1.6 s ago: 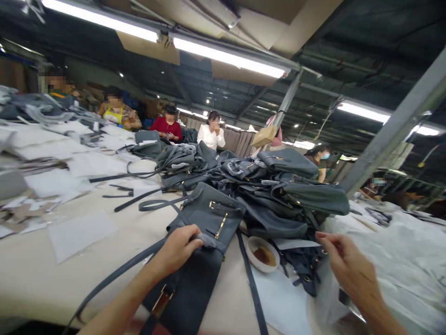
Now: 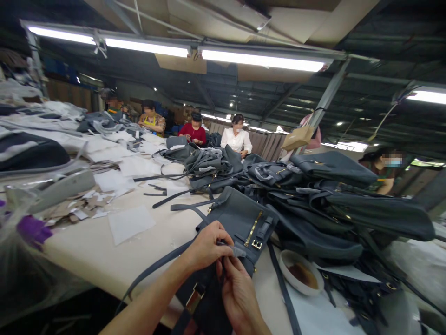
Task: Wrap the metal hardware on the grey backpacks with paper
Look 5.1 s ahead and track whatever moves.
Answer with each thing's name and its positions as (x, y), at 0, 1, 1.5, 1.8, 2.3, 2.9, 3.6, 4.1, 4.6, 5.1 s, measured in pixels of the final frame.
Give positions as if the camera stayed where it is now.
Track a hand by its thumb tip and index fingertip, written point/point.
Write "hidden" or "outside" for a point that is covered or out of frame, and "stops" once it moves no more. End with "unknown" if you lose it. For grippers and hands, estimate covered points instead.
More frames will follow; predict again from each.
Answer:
grey leather tag with gold eyelet: (224, 265) (212, 294) (212, 300) (213, 302) (214, 303) (217, 305) (218, 312) (215, 315) (223, 324) (223, 325)
left hand: (231, 253)/(233, 251) (208, 299)/(214, 294) (206, 314)/(208, 315) (206, 319)/(208, 316) (209, 322)/(208, 322) outside/(214, 320) (203, 320)/(209, 323) (211, 298)/(214, 307) (222, 310)/(225, 313) (225, 309)/(223, 305)
right hand: (223, 259)/(227, 254) (202, 319)/(196, 329) (203, 311)/(209, 326) (204, 320)/(214, 331) (217, 326)/(216, 325) (222, 317)/(226, 325) (224, 318)/(239, 329) (215, 317)/outside (219, 332)/outside (231, 325)/outside

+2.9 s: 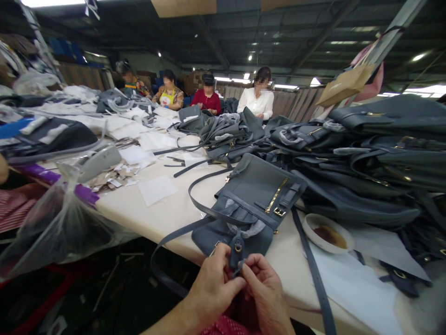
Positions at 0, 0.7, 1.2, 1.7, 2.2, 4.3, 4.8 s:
grey leather tag with gold eyelet: (238, 252) (239, 258) (236, 259) (244, 266) (244, 267) hidden (219, 282)
white tissue paper sheet: (387, 249) (387, 249) (387, 249) (387, 249) (387, 249) (384, 239) (339, 257)
left hand: (242, 283)/(235, 262) (225, 262)/(231, 264) (232, 247)/(235, 254) (242, 256)/(245, 259) (245, 256)/(243, 252) unknown
right hand: (242, 261)/(247, 267) (245, 262)/(258, 270) (236, 261)/(245, 276) (240, 271)/(246, 285) (251, 267)/(261, 284) (384, 235)/(389, 240) unknown

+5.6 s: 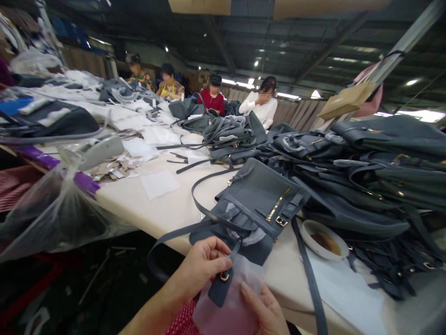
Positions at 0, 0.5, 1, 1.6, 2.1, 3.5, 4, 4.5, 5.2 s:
grey leather tag with gold eyelet: (222, 282) (222, 290) (232, 293) (224, 293) (233, 297) (254, 300) (255, 298) (246, 301) hidden
white tissue paper sheet: (233, 298) (231, 275) (226, 275) (232, 277) (235, 282) (275, 308) (272, 292) (265, 293) (251, 283)
left hand: (233, 262)/(228, 256) (225, 272)/(223, 266) (209, 255)/(207, 260) (223, 267)/(215, 277) (212, 283)/(221, 278) (256, 270)/(250, 280) (258, 279)/(254, 270) (251, 284)/(250, 266) (245, 294)/(245, 279)
right hand: (242, 283)/(239, 273) (230, 276)/(228, 266) (235, 268)/(234, 267) (233, 273)/(232, 268) (237, 274)/(235, 270) unknown

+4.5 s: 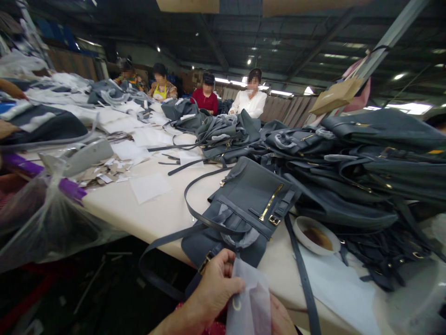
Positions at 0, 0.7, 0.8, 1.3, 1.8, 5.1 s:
white tissue paper sheet: (249, 300) (236, 296) (230, 298) (233, 292) (227, 295) (232, 272)
left hand: (242, 288)/(241, 268) (236, 298)/(236, 283) (240, 298)/(232, 281) (245, 297)/(233, 284) (224, 267)/(224, 275) (233, 277)/(233, 266)
right hand: (252, 290)/(244, 283) (236, 270)/(240, 276) (248, 264)/(240, 265) (234, 271)/(231, 279) (233, 272)/(233, 282) unknown

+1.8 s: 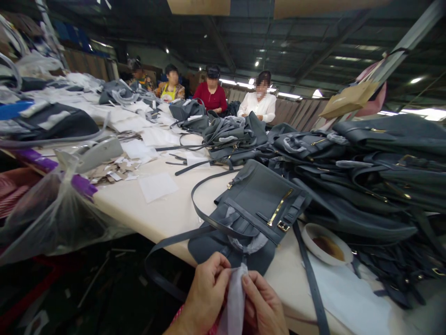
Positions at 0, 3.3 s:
white tissue paper sheet: (235, 300) (240, 276)
left hand: (231, 270)/(231, 279) (241, 282)/(240, 271)

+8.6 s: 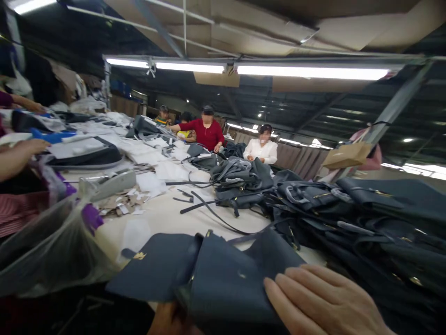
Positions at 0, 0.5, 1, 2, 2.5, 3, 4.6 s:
grey backpack: (226, 277) (238, 284) (230, 268) (251, 301) (255, 299) (253, 296) (256, 284)
left hand: (177, 298)/(187, 289) (169, 320)/(185, 307) (195, 231)/(202, 224) (192, 218)/(186, 204) (219, 291)/(218, 285) (229, 317)/(238, 288) (243, 297)/(257, 274)

